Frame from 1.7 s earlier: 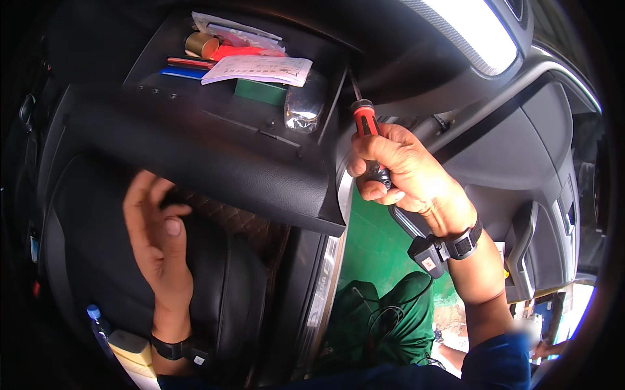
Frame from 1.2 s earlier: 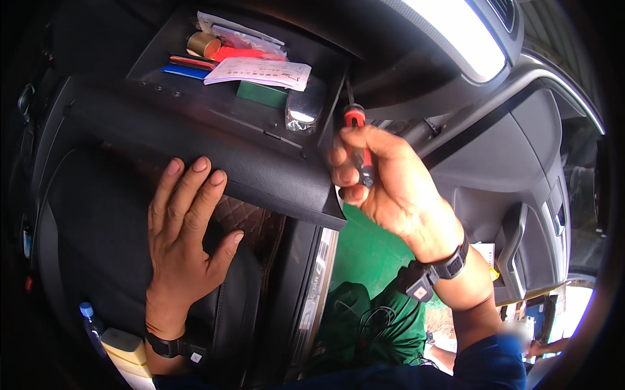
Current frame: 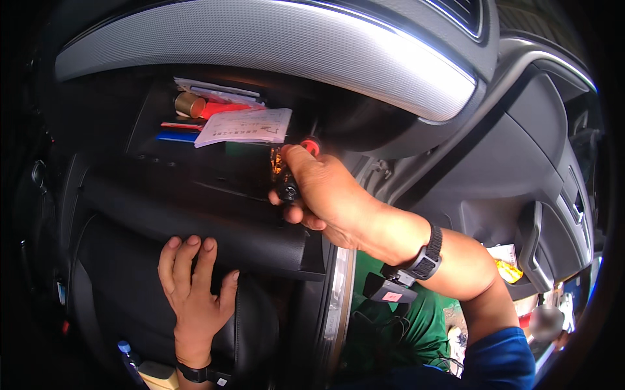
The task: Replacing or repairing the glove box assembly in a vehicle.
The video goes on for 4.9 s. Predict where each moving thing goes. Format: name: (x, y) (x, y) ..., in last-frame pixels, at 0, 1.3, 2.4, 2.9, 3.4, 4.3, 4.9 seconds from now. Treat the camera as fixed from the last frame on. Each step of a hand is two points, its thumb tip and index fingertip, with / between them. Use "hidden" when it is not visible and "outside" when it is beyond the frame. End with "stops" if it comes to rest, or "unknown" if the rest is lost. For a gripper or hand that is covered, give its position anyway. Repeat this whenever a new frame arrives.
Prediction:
red and black screwdriver: (303, 156) (345, 197) hidden (264, 275) stops
black glove box: (210, 185) (214, 196) (221, 209) (193, 218) (209, 130) (187, 216) (171, 218)
left hand: (228, 274)/(209, 241) (182, 255)/(150, 226) (142, 262)/(127, 242) (130, 275)/(110, 247) (143, 221)/(163, 210) (131, 312)/(130, 288) (125, 318)/(123, 291)
right hand: (288, 148)/(277, 176) (353, 204)/(346, 222) (274, 282)/(278, 264) (269, 287)/(272, 269) stops

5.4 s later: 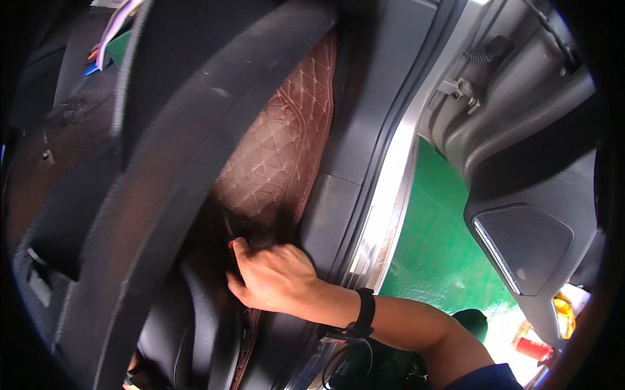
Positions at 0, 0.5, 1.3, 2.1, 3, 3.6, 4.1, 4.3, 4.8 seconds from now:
black glove box: (103, 161) (105, 151) (34, 170) (80, 130) (101, 128) (72, 127) (70, 127) (73, 127) (80, 128)
left hand: (42, 280)/(47, 246) (45, 245)/(63, 198) (47, 246)/(46, 202) (52, 246)/(62, 203) (106, 284)/(113, 261) (79, 259)/(71, 233) (73, 257)/(65, 230) (73, 259)/(64, 235) (81, 254)/(74, 250)
right hand: (238, 275)/(246, 242) (255, 273)/(259, 245) (351, 279)/(356, 267) (120, 0)/outside outside (102, 9)/outside (101, 7)/outside (115, 8)/outside (126, 8)/(136, 1)

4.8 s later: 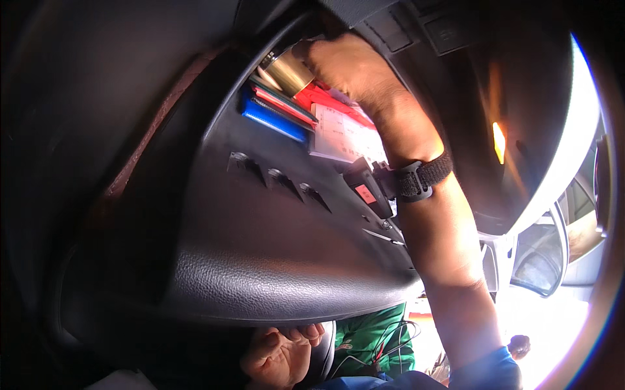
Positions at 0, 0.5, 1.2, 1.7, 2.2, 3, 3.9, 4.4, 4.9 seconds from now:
black glove box: (273, 205) (279, 202) (288, 208) (307, 234) (296, 242) (290, 234) (315, 216) (346, 233) (308, 217)
left hand: (267, 333)/(282, 330) (269, 334)/(286, 329) (257, 341)/(270, 319) (68, 232)/(117, 182) (117, 287)/(134, 174) (185, 354)/(155, 190) (100, 218)/(139, 175) (68, 231)/(81, 196) (100, 235)/(118, 242)
right hand: (311, 72)/(298, 53) (285, 52)/(271, 45) (263, 130)/(254, 55) (256, 81)/(246, 88) (277, 106)/(272, 71) (299, 98)/(280, 78) (429, 226)/(431, 213) (422, 208)/(415, 187) (416, 215)/(423, 186)

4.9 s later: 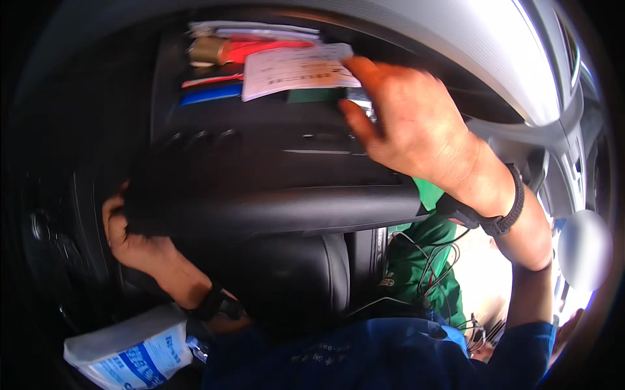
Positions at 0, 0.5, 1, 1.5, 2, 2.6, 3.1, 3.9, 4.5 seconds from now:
red and black screwdriver: hidden hidden hidden hidden hidden hidden (440, 190) (415, 126) (399, 93)
black glove box: (273, 146) (240, 149) (235, 155) (281, 144) (256, 143) (266, 134) (249, 141) (262, 139) (256, 139)
left hand: (122, 208)/(130, 208) (137, 209)/(145, 218) (138, 213)/(148, 213) (112, 204)/(117, 181) (104, 208)/(109, 176) (162, 194)/(137, 185) (99, 201)/(102, 174) (140, 190)/(126, 180) (139, 201)/(128, 189)
right hand: (358, 109)/(361, 72) (175, 50)/(196, 34) (189, 51)/(191, 29) (400, 127)/(410, 91) (384, 122)/(370, 98) (315, 216)/(311, 207) (444, 209)/(438, 214) (412, 125)/(406, 148) (386, 97)/(370, 110)

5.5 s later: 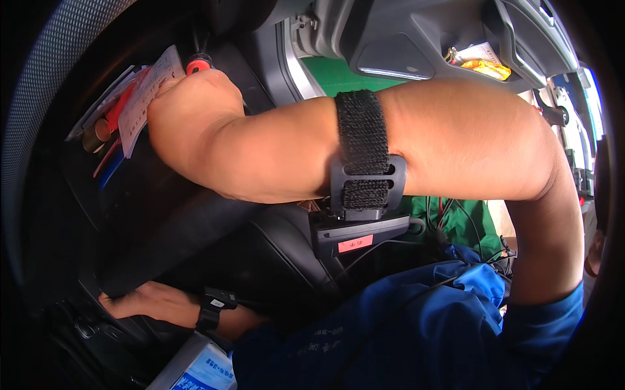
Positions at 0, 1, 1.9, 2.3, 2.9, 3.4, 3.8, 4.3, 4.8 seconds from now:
red and black screwdriver: (198, 68) (247, 75) (236, 67) (250, 63) (256, 66) (234, 72) (241, 79) (203, 69) (186, 81)
black glove box: (166, 190) (186, 165) (195, 169) (191, 168) (192, 171) (192, 166) (186, 168) (178, 176) (168, 189)
left hand: (123, 271)/(108, 283) (117, 272)/(111, 270) (109, 285)/(105, 278) (108, 282)/(105, 280) (109, 283)/(106, 279) (107, 284)/(106, 276) (108, 289)/(105, 276) (109, 289)/(105, 276) (129, 282)/(104, 285)
right hand: (186, 131)/(183, 109) (248, 86)/(266, 120) (238, 105)/(258, 107) (263, 99)/(294, 110) (269, 97)/(303, 100) (226, 108)/(247, 115) (223, 91)/(226, 109) (183, 99)/(181, 111) (165, 114)/(159, 124)

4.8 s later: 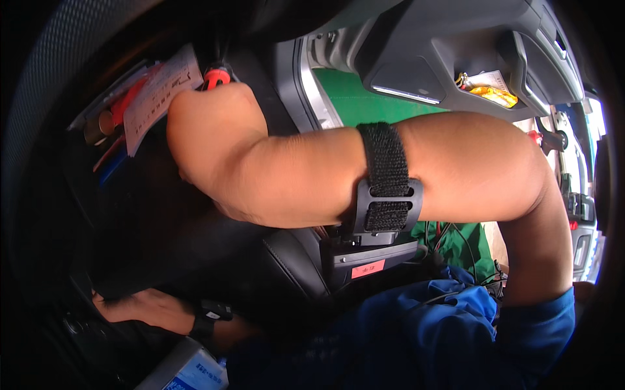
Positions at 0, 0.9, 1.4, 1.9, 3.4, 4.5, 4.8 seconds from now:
red and black screwdriver: (217, 79) (297, 73) (284, 71) (293, 67) (264, 85) (226, 74) (220, 76)
black glove box: (176, 190) (205, 172) (200, 168) (196, 172) (199, 175) (179, 192) (176, 194)
left hand: (128, 286)/(99, 285) (98, 282)/(95, 276) (114, 273)/(105, 273) (101, 284)/(99, 277) (107, 287)/(105, 279) (109, 282)/(105, 273) (111, 278)/(100, 273)
right hand: (189, 113)/(180, 122) (300, 108)/(311, 108) (288, 107)/(302, 114) (312, 94)/(321, 92) (252, 99)/(259, 104) (213, 154)/(227, 144) (210, 148)/(221, 131)

